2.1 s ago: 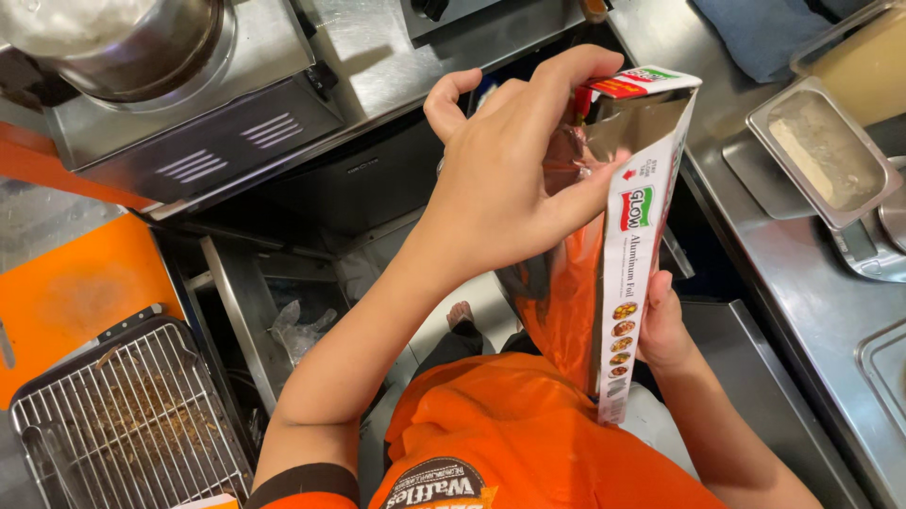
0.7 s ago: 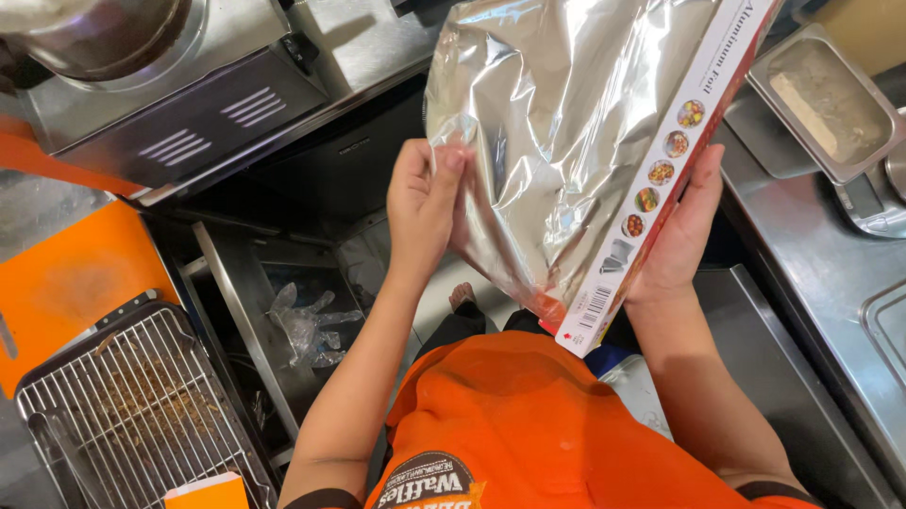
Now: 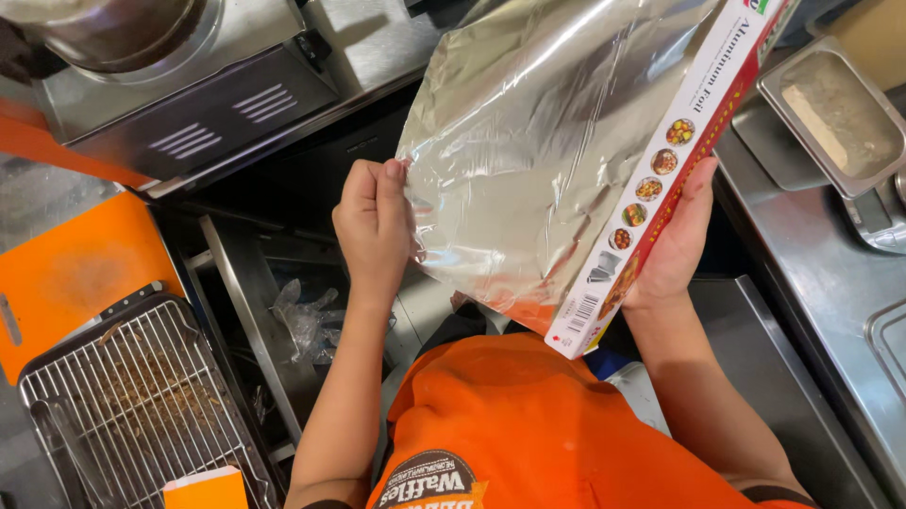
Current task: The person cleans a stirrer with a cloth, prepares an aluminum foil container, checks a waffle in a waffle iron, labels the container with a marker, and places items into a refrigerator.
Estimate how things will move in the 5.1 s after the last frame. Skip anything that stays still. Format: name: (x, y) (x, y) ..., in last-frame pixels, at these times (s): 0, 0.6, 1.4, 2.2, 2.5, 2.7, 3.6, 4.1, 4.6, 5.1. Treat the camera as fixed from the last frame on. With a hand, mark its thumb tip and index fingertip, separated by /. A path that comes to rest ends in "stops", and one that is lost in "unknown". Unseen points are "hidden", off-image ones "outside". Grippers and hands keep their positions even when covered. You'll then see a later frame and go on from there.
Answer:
aluminum foil box: (677, 156) (658, 149) (611, 154) (568, 175) (566, 165) (583, 161) (419, 151) (402, 140) hidden hidden
aluminum foil sheet: (531, 156) (532, 151) (486, 145) (467, 163) (428, 141) (401, 161) (324, 242) (324, 234) (332, 237) (324, 182)
left hand: (395, 166)/(404, 192) (408, 170)/(411, 187) (370, 161)/(386, 173) (370, 142)/(376, 155) (339, 137)/(345, 146) (315, 154)/(321, 166) (297, 274)/(293, 280) (303, 269)/(299, 278) (308, 266)/(306, 275) (345, 242)/(334, 246)
right hand: (716, 164)/(653, 149) (677, 152)/(605, 118) (643, 159)/(581, 154) (595, 169)/(546, 158) (600, 159)/(534, 177) (621, 160)/(557, 170) (417, 137)/(412, 114) (404, 111)/(401, 102) (407, 109)/(397, 103) (399, 148)/(395, 156)

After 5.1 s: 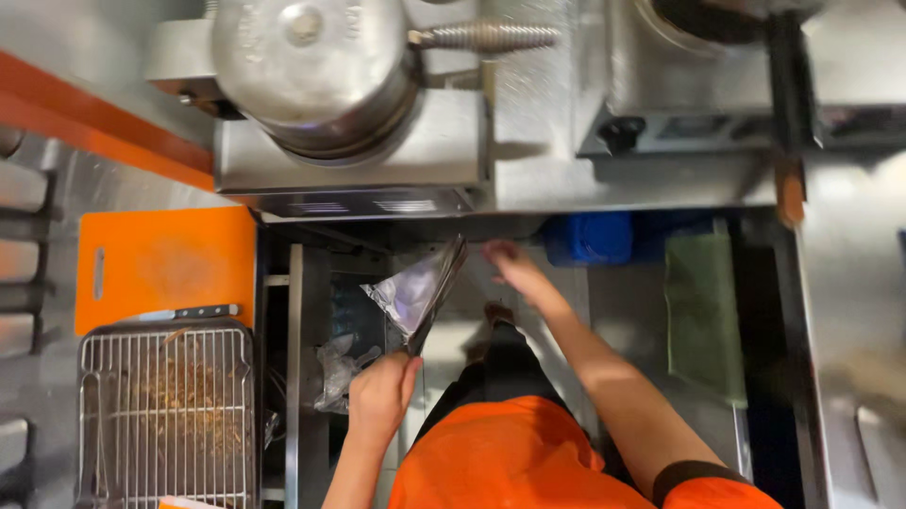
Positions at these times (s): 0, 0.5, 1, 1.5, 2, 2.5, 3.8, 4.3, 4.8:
aluminum foil sheet: (420, 290) (708, 447) outside outside outside outside outside outside outside
left hand: (415, 359)/(404, 359) outside/(590, 502) (815, 458)/(805, 468) (835, 445)/(823, 441) (885, 418)/outside outside outside outside outside
right hand: (496, 245)/(488, 244) (690, 477)/(729, 420) outside outside outside outside outside outside outside

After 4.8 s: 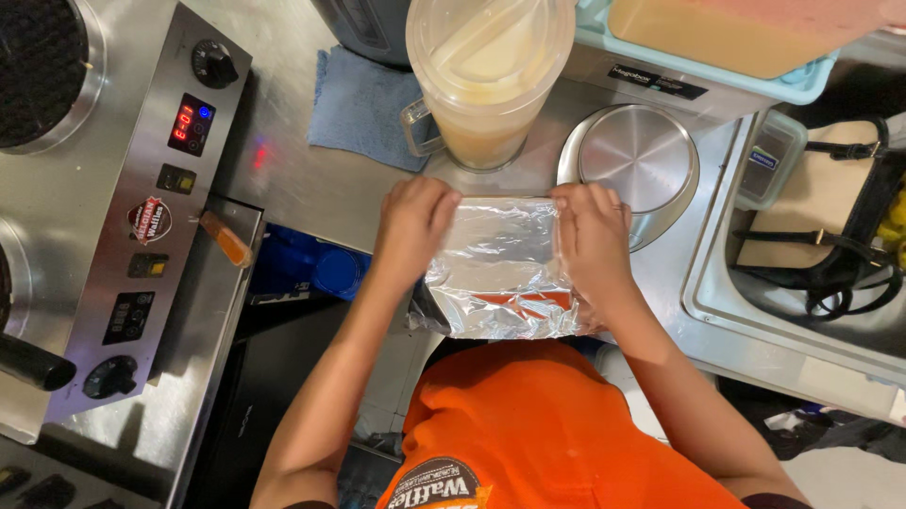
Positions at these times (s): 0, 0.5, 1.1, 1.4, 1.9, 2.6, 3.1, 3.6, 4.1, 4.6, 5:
aluminum foil sheet: (498, 262) (497, 263) (495, 264) (503, 261) (502, 263) (500, 233) (502, 231) (499, 222) (506, 211) (504, 204) (514, 197)
small rectangular steel pan: (498, 246) (499, 249) (498, 248) (505, 247) (501, 250) (500, 239) (501, 234) (499, 226) (505, 216) (505, 208) (515, 201)
left hand: (456, 195)/(450, 193) (457, 192)/(460, 202) (522, 200)/(512, 206) (441, 193)/(435, 207) (418, 217)/(428, 244) (464, 284)/(432, 230) (427, 271)/(422, 247) (414, 251)/(421, 232) (414, 217)/(425, 218) (426, 215)/(430, 208) (101, 369)/(25, 392)
right hand: (558, 212)/(549, 197) (554, 193)/(554, 197) (554, 194)/(557, 193) (570, 211)/(579, 205) (571, 209)/(567, 214) (527, 281)/(593, 185) (567, 286)/(560, 232) (572, 253)/(570, 233) (569, 254)/(568, 220) (567, 253)/(561, 214) (604, 225)/(630, 172)

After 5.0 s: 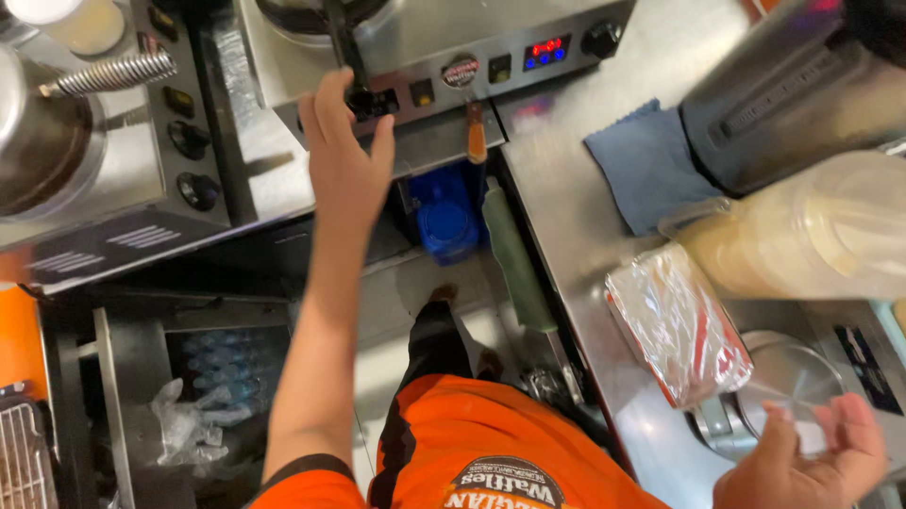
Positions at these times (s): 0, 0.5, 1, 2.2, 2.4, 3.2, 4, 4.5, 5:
aluminum foil sheet: (678, 324) (678, 324) (678, 324) (678, 324) (678, 324) (678, 324) (678, 324) (686, 335) (695, 332)
small rectangular steel pan: (675, 327) (675, 327) (675, 327) (675, 327) (675, 327) (675, 327) (675, 327) (684, 337) (693, 334)
round waffle iron lid with black handle: (323, 14) outside outside outside outside outside (606, 144) stops
left hand: (391, 119)/(357, 82) (356, 49)/(348, 13) outside outside outside outside (614, 216)/(618, 207) (668, 259)/(645, 263) (687, 349)/(725, 316)
right hand: (767, 411)/(836, 400) (585, 214)/(606, 191) (538, 144)/(545, 121) (473, 113)/(464, 93) (471, 115)/(463, 95) (459, 114)/(451, 94) (738, 366)/(761, 357) (744, 377)/(737, 374) (696, 370)/(719, 332)

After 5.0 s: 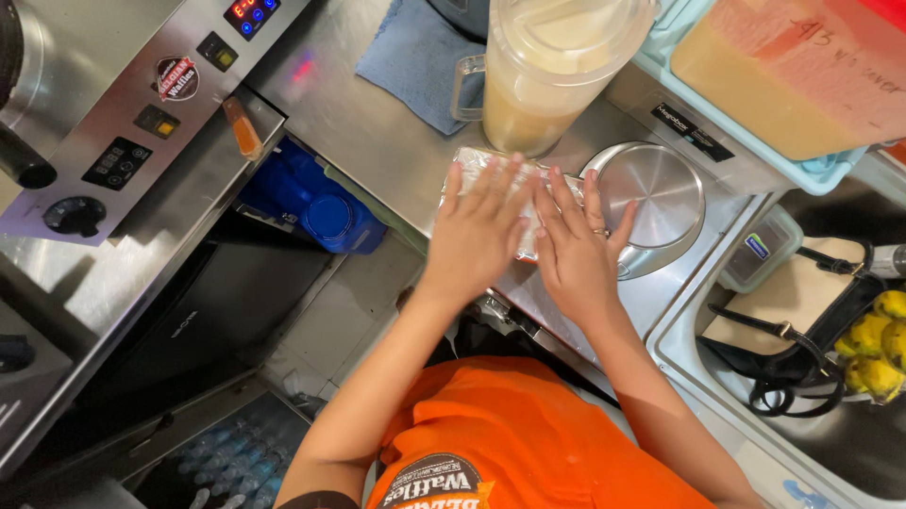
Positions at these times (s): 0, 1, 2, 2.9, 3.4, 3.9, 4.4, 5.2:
left hand: (520, 220)/(528, 171) (441, 221)/(440, 214) (452, 194)/(450, 196) (519, 249)/(516, 249) (413, 290)/(469, 281) outside outside outside
right hand: (542, 232)/(541, 187) (571, 258)/(580, 234) (526, 160)/(516, 140) (595, 225)/(596, 209) (446, 333)/(435, 291) outside outside outside

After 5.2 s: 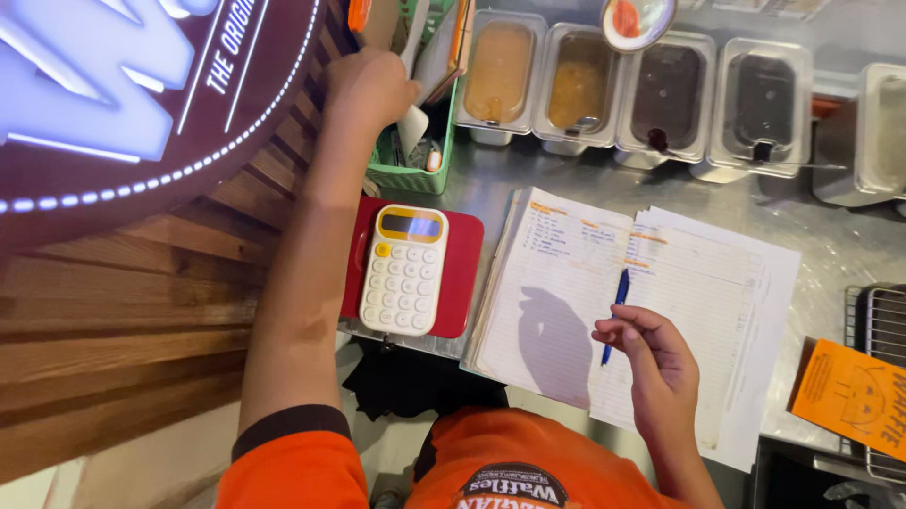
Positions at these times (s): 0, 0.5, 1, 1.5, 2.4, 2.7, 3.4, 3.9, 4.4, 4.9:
marker pen: hidden hidden (504, 325) outside outside outside outside outside outside outside
left hand: (420, 79)/(399, 79) (410, 158)/(402, 142) (545, 329)/(539, 316) outside outside outside outside outside outside outside
right hand: (627, 332)/(615, 312) (577, 330)/(560, 317) (682, 426)/(676, 382) outside outside outside outside outside outside outside

